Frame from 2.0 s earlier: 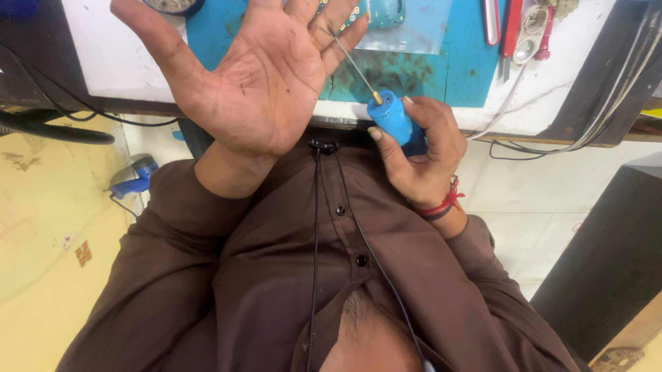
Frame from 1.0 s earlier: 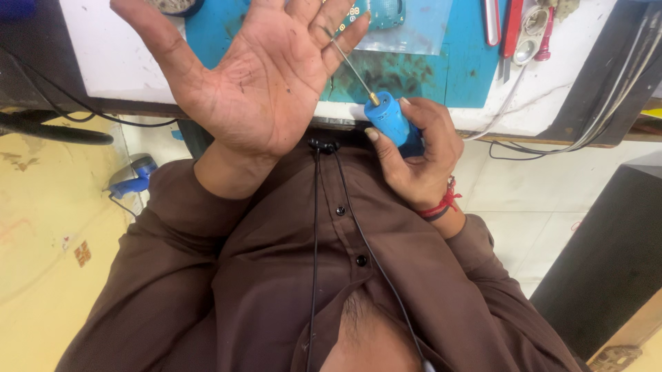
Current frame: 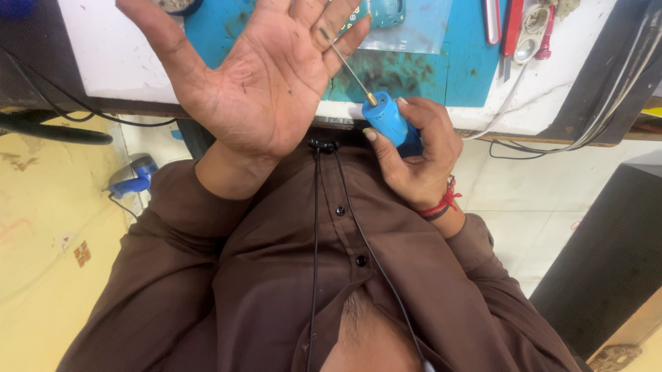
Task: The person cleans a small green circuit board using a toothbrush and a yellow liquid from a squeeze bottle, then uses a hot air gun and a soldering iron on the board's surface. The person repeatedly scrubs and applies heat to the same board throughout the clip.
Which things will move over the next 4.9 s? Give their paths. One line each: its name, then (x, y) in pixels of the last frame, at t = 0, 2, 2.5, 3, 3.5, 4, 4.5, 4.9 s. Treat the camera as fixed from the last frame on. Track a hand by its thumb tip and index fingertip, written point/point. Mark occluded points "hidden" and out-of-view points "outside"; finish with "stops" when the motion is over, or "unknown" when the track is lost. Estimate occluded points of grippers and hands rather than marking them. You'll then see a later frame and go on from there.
blue rotary tool with thin metal rod: (387, 118) (382, 126) (381, 127) (371, 123) (375, 123) (410, 97) (418, 95) (431, 83)
right hand: (370, 130)/(403, 104) (367, 140)/(396, 113) (366, 140)/(393, 114) (358, 137)/(385, 108) (357, 137)/(386, 109) (390, 104)/(427, 78) (396, 103)/(436, 78) (420, 88)/(457, 65)

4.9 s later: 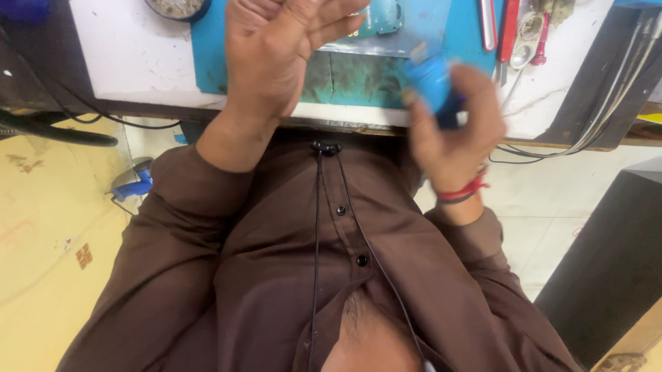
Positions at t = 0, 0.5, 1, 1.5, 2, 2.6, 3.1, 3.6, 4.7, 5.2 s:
blue rotary tool with thin metal rod: (431, 85) (553, 31) stops
small green circuit board: (374, 19) (374, 19) (374, 19) (374, 19) (374, 19) (374, 19) (351, 13) (351, 18) hidden hidden
left hand: outside (379, 71)/outside (394, 72)/outside (449, 124)/(445, 146) (434, 149)/(459, 82) (333, 51)/outside (332, 44)/(319, 0) (341, 45)/(322, 3) (338, 42)/outside (346, 62)/(326, 6)
right hand: (422, 91)/(458, 68) (380, 71)/(410, 31) (361, 94)/(371, 50) (479, 40)/(416, 10) (465, 79)/(506, 19) (446, 47)/(464, 23) (323, 101)/(363, 6) (341, 96)/(381, 5) (294, 55)/(288, 3) unknown

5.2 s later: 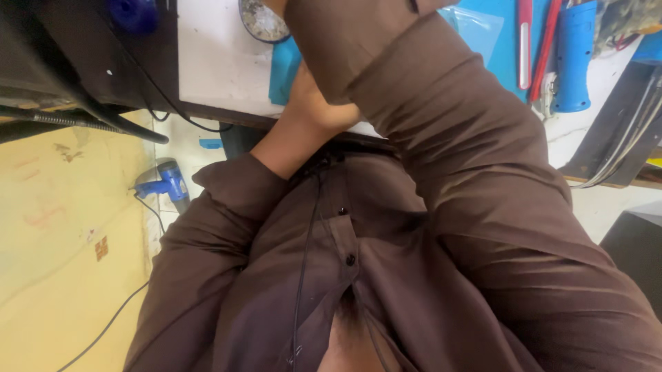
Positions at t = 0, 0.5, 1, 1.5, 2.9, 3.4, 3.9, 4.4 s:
small green circuit board: hidden (426, 45) (426, 50) (416, 48) (459, 46) (444, 30) (443, 28) (441, 16)
corded soldering iron: hidden (266, 54) (506, 87) (502, 83) (350, 220) (476, 124) (454, 125) (448, 123)
left hand: (382, 88)/(370, 41) (385, 85)/(382, 41) (377, 79)/(379, 36) (376, 77)/(376, 36) (386, 71)/(382, 24) (380, 77)/(380, 16) (384, 75)/(389, 12) (385, 74)/(394, 14)

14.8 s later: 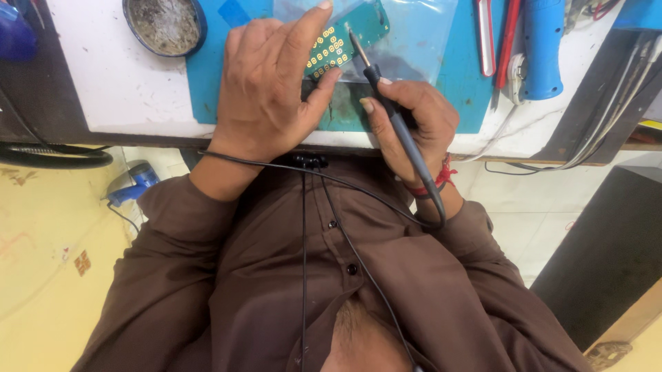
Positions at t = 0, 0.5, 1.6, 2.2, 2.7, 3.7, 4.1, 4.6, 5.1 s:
small green circuit board: (343, 38) (343, 39) (344, 38) (345, 38) (346, 38) (347, 38) (346, 38) (346, 36) (345, 24)
corded soldering iron: (393, 115) (393, 115) (393, 114) (395, 112) (395, 111) (397, 110) (394, 111) (409, 105) (408, 106)
right hand: (367, 103)/(383, 87) (366, 103)/(383, 85) (363, 105)/(383, 85) (363, 103)/(383, 83) (364, 102)/(384, 82) (365, 102)/(384, 79) (363, 104)/(384, 79) (384, 94)/(404, 69) (389, 97)/(407, 74)

